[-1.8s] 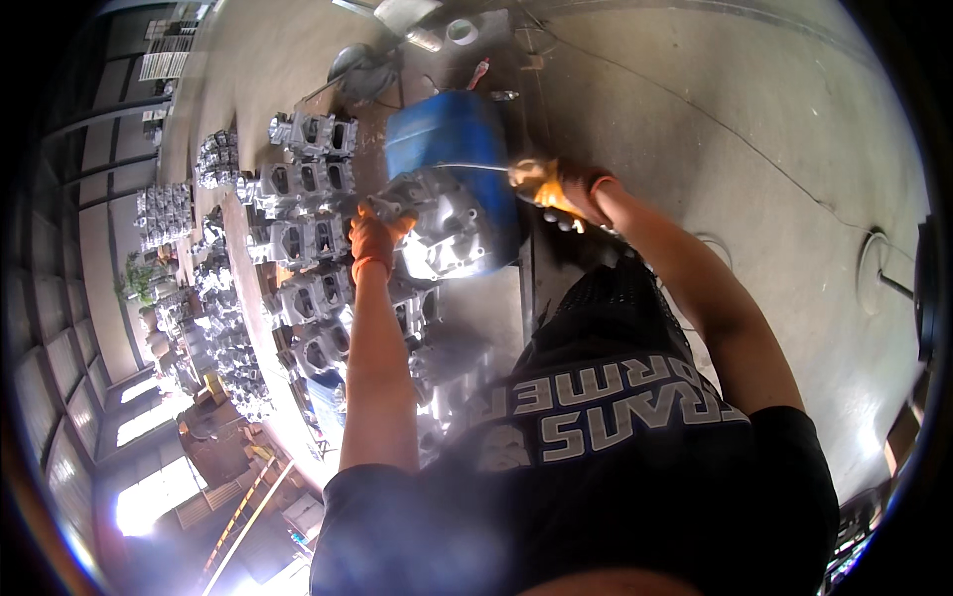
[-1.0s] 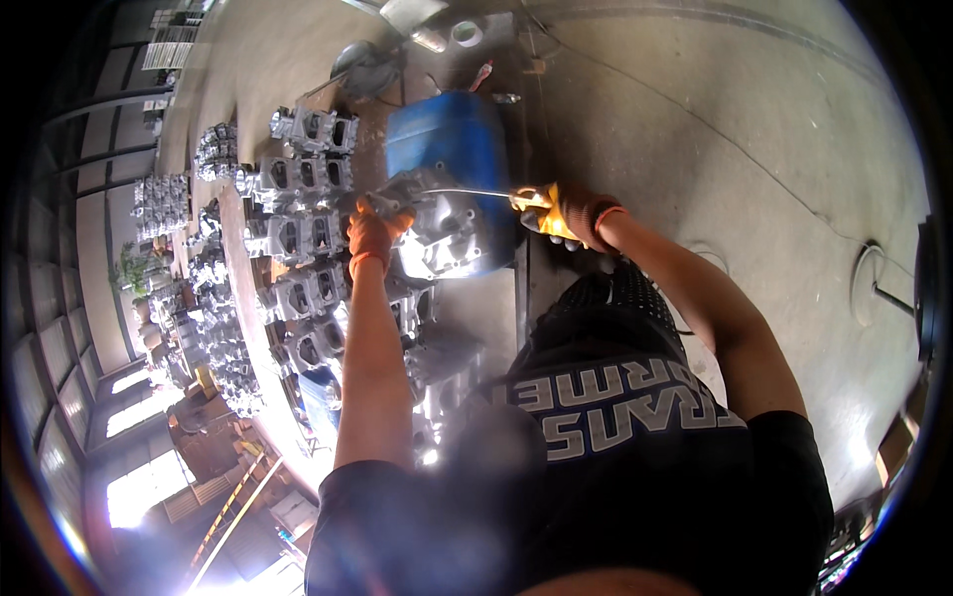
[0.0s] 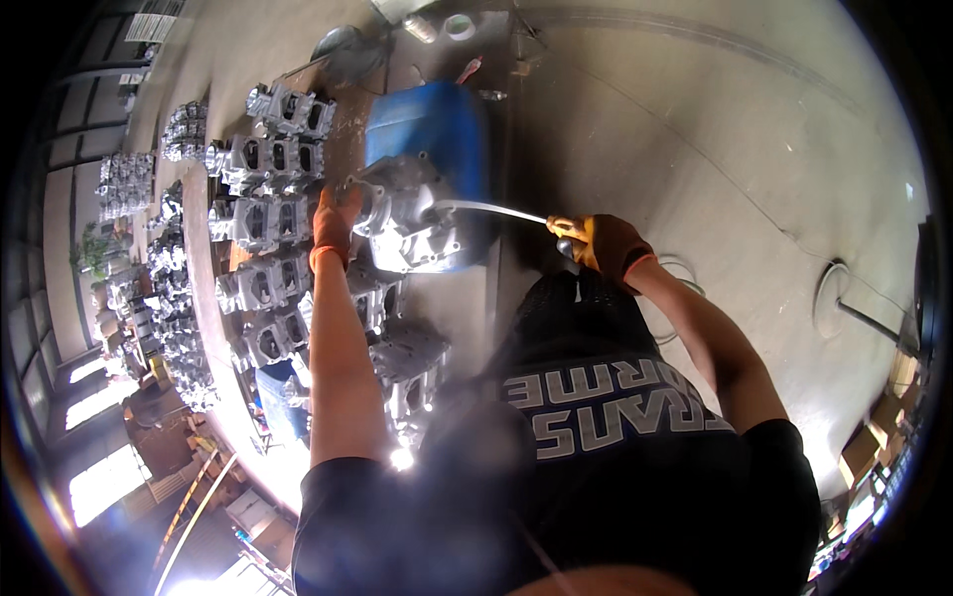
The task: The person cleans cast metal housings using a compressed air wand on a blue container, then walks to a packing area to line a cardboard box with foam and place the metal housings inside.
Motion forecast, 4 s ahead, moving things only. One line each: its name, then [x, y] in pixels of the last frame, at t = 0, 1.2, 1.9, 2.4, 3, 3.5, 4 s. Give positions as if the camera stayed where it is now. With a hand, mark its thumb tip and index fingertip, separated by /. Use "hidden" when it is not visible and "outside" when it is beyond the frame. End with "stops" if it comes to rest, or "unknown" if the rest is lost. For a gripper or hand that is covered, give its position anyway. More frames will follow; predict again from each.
cast metal housing: [405, 213] [397, 222] [400, 202] [391, 203] [380, 185] [386, 154] [381, 143]
orange air blow gun with long wand: [554, 223] [525, 171] [545, 176] [473, 243] [615, 171] [571, 160] [572, 122]
left hand: [363, 182]/[350, 179] [358, 215]/[349, 209] [355, 234]/[367, 230] [381, 263]/[374, 239] [360, 145]/[352, 147] [399, 127]/[384, 138] [394, 111]/[375, 125]
right hand: [577, 246]/[583, 235] [550, 201]/[559, 186] [560, 194]/[564, 176] [483, 252]/[513, 237] [615, 192]/[608, 174] [583, 192]/[592, 183] [573, 144]/[569, 151]

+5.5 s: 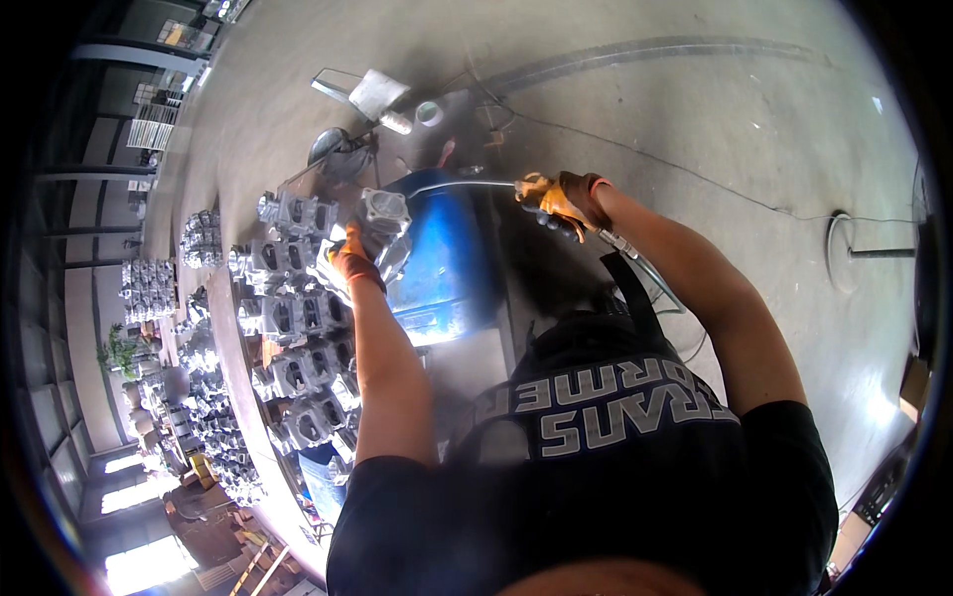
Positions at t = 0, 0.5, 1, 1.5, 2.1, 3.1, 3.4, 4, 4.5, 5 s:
orange air blow gun with long wand: [524, 186] [524, 188] [538, 197] [534, 198] [525, 182] [492, 206] [507, 223] [491, 208] [517, 204] [507, 221]
left hand: [353, 222]/[346, 239] [359, 223]/[352, 235] [354, 208]/[344, 234] [364, 208]/[347, 225] [370, 203]/[348, 221] [361, 219]/[353, 226] [360, 232]/[352, 234] [354, 241]/[350, 243] [342, 255]/[341, 257] [342, 249]/[341, 254]
right hand: [526, 203]/[540, 214] [529, 198]/[541, 216] [551, 203]/[549, 220] [557, 201]/[553, 224] [555, 183]/[540, 204] [521, 230]/[528, 225] [528, 237]/[523, 224] [507, 229]/[522, 215] [536, 237]/[516, 212] [526, 246]/[518, 222]

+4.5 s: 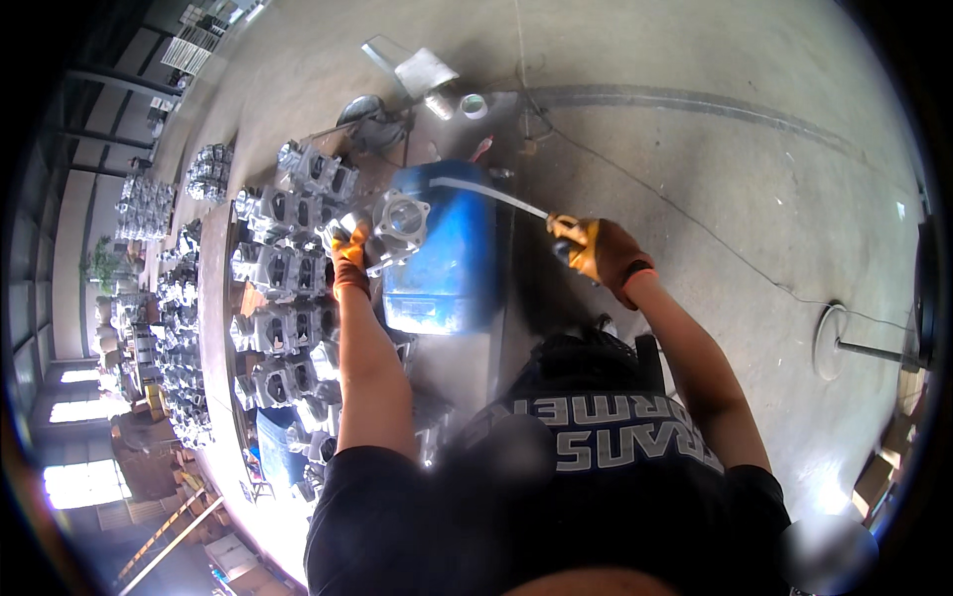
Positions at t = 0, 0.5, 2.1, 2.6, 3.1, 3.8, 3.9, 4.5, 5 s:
cast metal housing: [381, 229] [381, 232] [384, 230] [392, 228] [399, 235] [423, 235] stops
orange air blow gun with long wand: [554, 221] [541, 235] [510, 253] [540, 254] [569, 260] [552, 265] [555, 237] [508, 238] [533, 227]
left hand: [357, 224]/[355, 225] [361, 219]/[357, 223] [362, 220]/[357, 223] [369, 219]/[367, 216] [416, 278]/[404, 259] [397, 250]/[397, 249] [396, 249]/[397, 249] [399, 254]/[399, 258] [397, 255]/[398, 260]
right hand: [564, 257]/[551, 228] [554, 264]/[550, 239] [526, 279]/[541, 262] [558, 276]/[567, 261] [585, 294]/[590, 267] [569, 272]/[561, 260] [560, 274]/[560, 262] [520, 271]/[524, 262] [523, 252]/[528, 252]

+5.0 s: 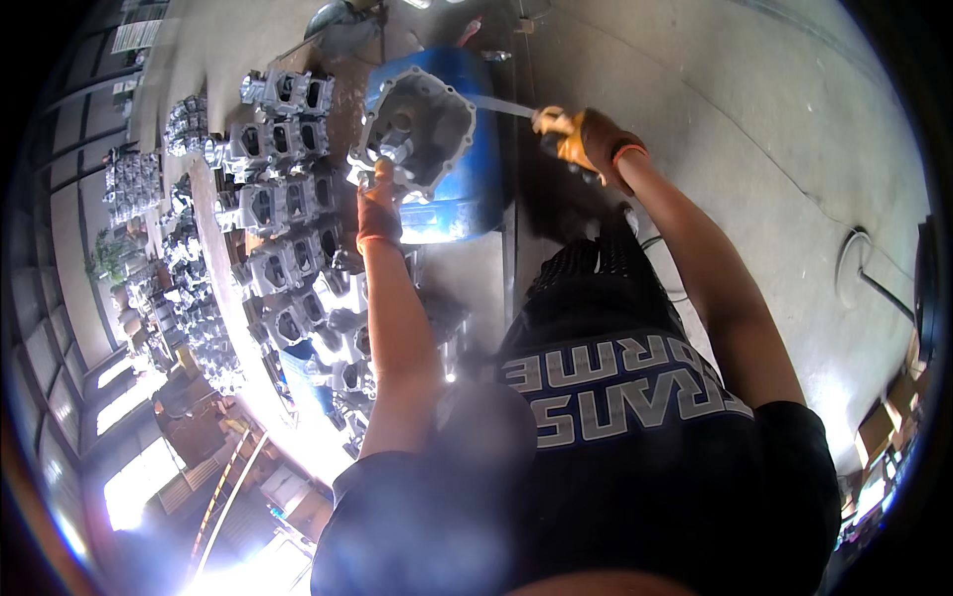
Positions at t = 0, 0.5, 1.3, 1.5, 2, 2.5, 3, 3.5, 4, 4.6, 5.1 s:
orange air blow gun with long wand: [542, 116] [523, 124] [554, 134] [565, 130] [569, 105] [530, 92] [537, 152] [594, 138] [484, 144] [501, 165] [527, 122]
left hand: [382, 165]/[386, 169] [377, 166]/[379, 166] [384, 163]/[383, 167] [383, 163]/[376, 167] [384, 168]/[386, 170] [372, 167]/[389, 164] [363, 176]/[378, 173] [367, 163]/[383, 171] [374, 171]/[385, 179] [378, 176]/[381, 180] [388, 165]/[383, 166]
right hand: [532, 147]/[538, 145] [536, 153]/[529, 141] [577, 152]/[593, 143] [584, 155]/[600, 149] [582, 130]/[598, 125] [541, 125]/[546, 111] [568, 182]/[575, 161] [617, 163]/[623, 149] [510, 166]/[516, 152] [531, 185]/[529, 170] [548, 139]/[539, 124]

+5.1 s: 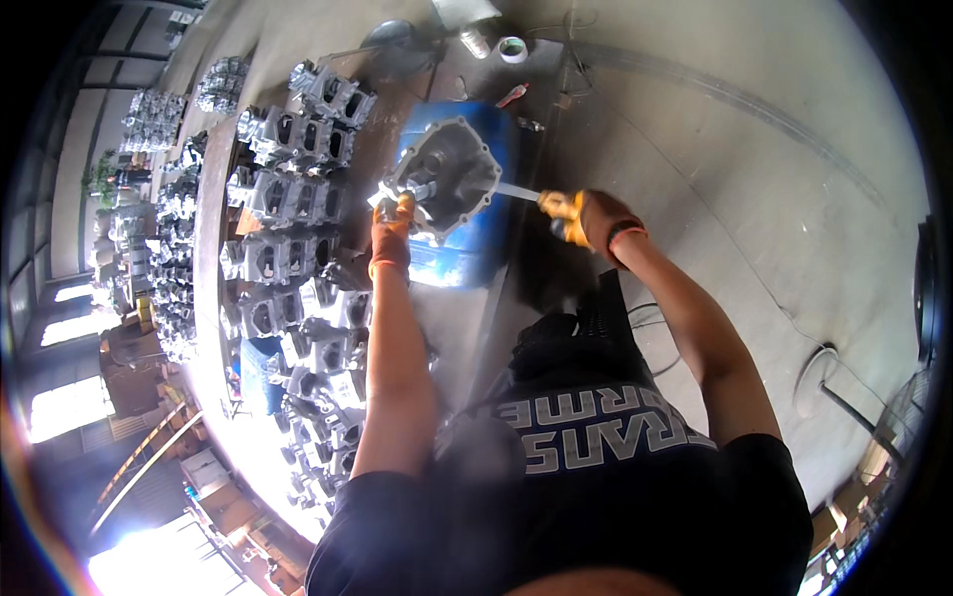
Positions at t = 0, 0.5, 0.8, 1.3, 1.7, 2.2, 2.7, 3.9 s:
cast metal housing: [442, 180] [447, 179] [460, 177] [378, 153] [434, 163] [426, 154] [404, 123] [294, 86]
orange air blow gun with long wand: [546, 200] [585, 224] [588, 202] [594, 190] [626, 121] [573, 93] [563, 37] [631, 90]
left hand: [409, 199]/[403, 198] [410, 202]/[419, 199] [419, 186]/[421, 175] [410, 144]/[409, 151] [485, 166]/[467, 170] [387, 180]/[375, 186] [391, 110]/[384, 122] [269, 97]/[271, 102]
right hand: [561, 220]/[557, 204] [601, 232]/[594, 229] [600, 228]/[596, 214] [605, 197]/[601, 192] [644, 142]/[637, 132] [596, 100]/[581, 85] [582, 59]/[567, 48] [652, 110]/[640, 96]

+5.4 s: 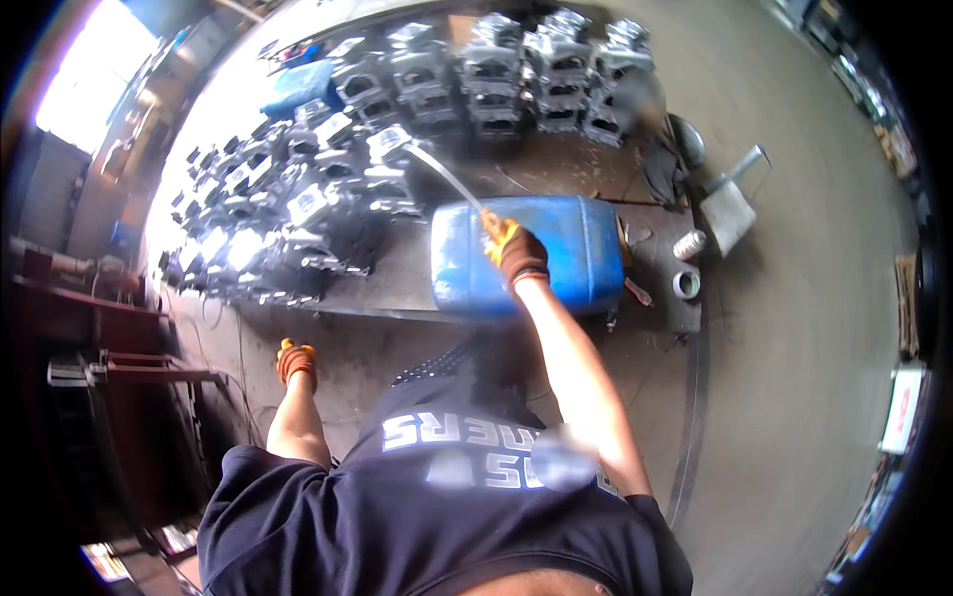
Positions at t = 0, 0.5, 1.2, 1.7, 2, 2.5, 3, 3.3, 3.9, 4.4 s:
orange air blow gun with long wand: [487, 218] [409, 254] [255, 278] [325, 158] [325, 194] hidden hidden hidden hidden hidden
left hand: [306, 353]/[293, 347] [301, 367]/[293, 365] [264, 425]/[268, 423] [258, 426]/[262, 427] [260, 413]/[262, 413] [325, 464]/[334, 468] [412, 500]/[417, 496] [443, 524]/[448, 523] [514, 555]/[518, 555] [564, 587]/[569, 583]
right hand: [481, 237]/[496, 237] [427, 263]/[436, 249] [263, 283]/[274, 271] [324, 177]/[329, 166] [322, 193]/[329, 182] [191, 197]/[193, 182] [205, 437]/[209, 439] [267, 517]/[269, 514] [344, 574]/[343, 563] outside

